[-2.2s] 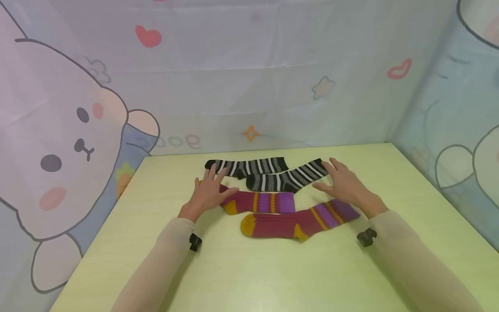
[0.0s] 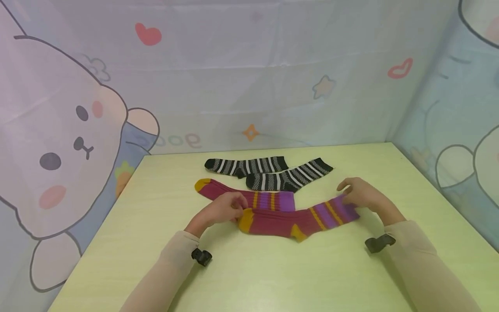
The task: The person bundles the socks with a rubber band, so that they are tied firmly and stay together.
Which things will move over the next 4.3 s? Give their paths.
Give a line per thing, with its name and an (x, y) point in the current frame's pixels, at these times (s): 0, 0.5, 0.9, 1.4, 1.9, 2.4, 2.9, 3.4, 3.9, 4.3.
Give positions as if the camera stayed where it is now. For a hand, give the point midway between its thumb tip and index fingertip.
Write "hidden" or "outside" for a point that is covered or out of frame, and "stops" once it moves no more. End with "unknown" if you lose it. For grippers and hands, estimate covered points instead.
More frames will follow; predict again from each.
maroon sock with purple and yellow stripes: (297, 224) (294, 222) (290, 217) (282, 225) (270, 228) stops
left hand: (243, 208) (241, 206) (242, 203) (234, 205) (220, 214) (219, 215) (219, 214) (217, 216) stops
right hand: (332, 195) (332, 198) (329, 197) (325, 204) (315, 210) (313, 213) (314, 217) stops

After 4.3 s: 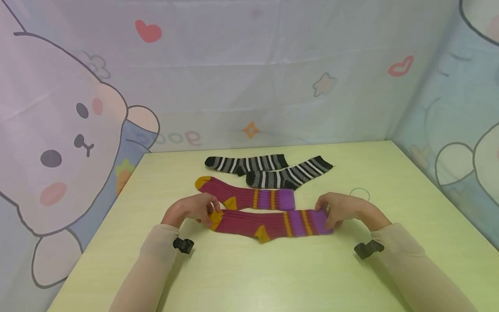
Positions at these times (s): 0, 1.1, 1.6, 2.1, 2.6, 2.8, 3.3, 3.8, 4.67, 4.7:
left hand: (217, 215) (209, 181) (207, 176) (207, 176) (208, 177) (209, 178) (209, 180) (206, 177) stops
right hand: (314, 217) (292, 192) (286, 188) (284, 188) (282, 189) (281, 189) (282, 193) (282, 188) (282, 182) (282, 182)

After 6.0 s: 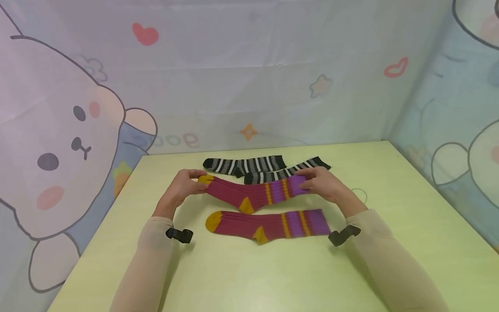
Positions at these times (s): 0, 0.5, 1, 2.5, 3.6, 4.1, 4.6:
maroon sock with purple and yellow stripes: (254, 195) (263, 199) (268, 220) (268, 224) stops
left hand: (209, 179) (214, 184) (220, 196) (219, 207) (216, 213) (215, 216) (213, 218)
right hand: (293, 178) (306, 182) (310, 194) (312, 210) (312, 217) stops

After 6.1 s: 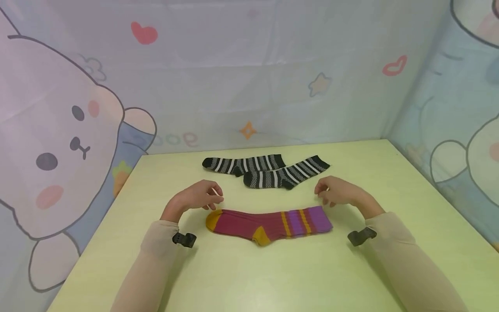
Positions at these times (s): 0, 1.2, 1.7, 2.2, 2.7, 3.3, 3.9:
left hand: (222, 195) (240, 173) (242, 168) (245, 171) (246, 172) (248, 170) (251, 171)
right hand: (312, 192) (319, 156) stops

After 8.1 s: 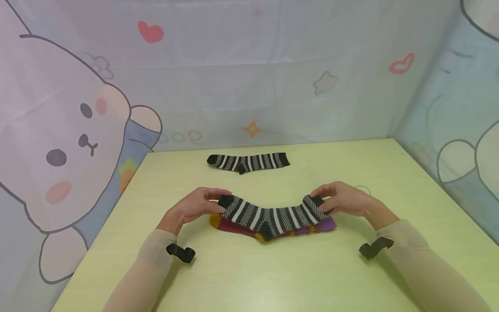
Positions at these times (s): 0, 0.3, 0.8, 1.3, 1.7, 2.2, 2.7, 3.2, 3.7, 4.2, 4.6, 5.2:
left hand: (228, 199) (227, 200) (228, 205) (228, 208) (227, 210) (225, 213) (227, 211) (225, 213) (222, 199) (219, 173) (213, 162) (208, 158)
right hand: (309, 201) (311, 206) (313, 210) (315, 213) (315, 213) (315, 213) (316, 213) (315, 212) (310, 195) (295, 173) (288, 162) (280, 154)

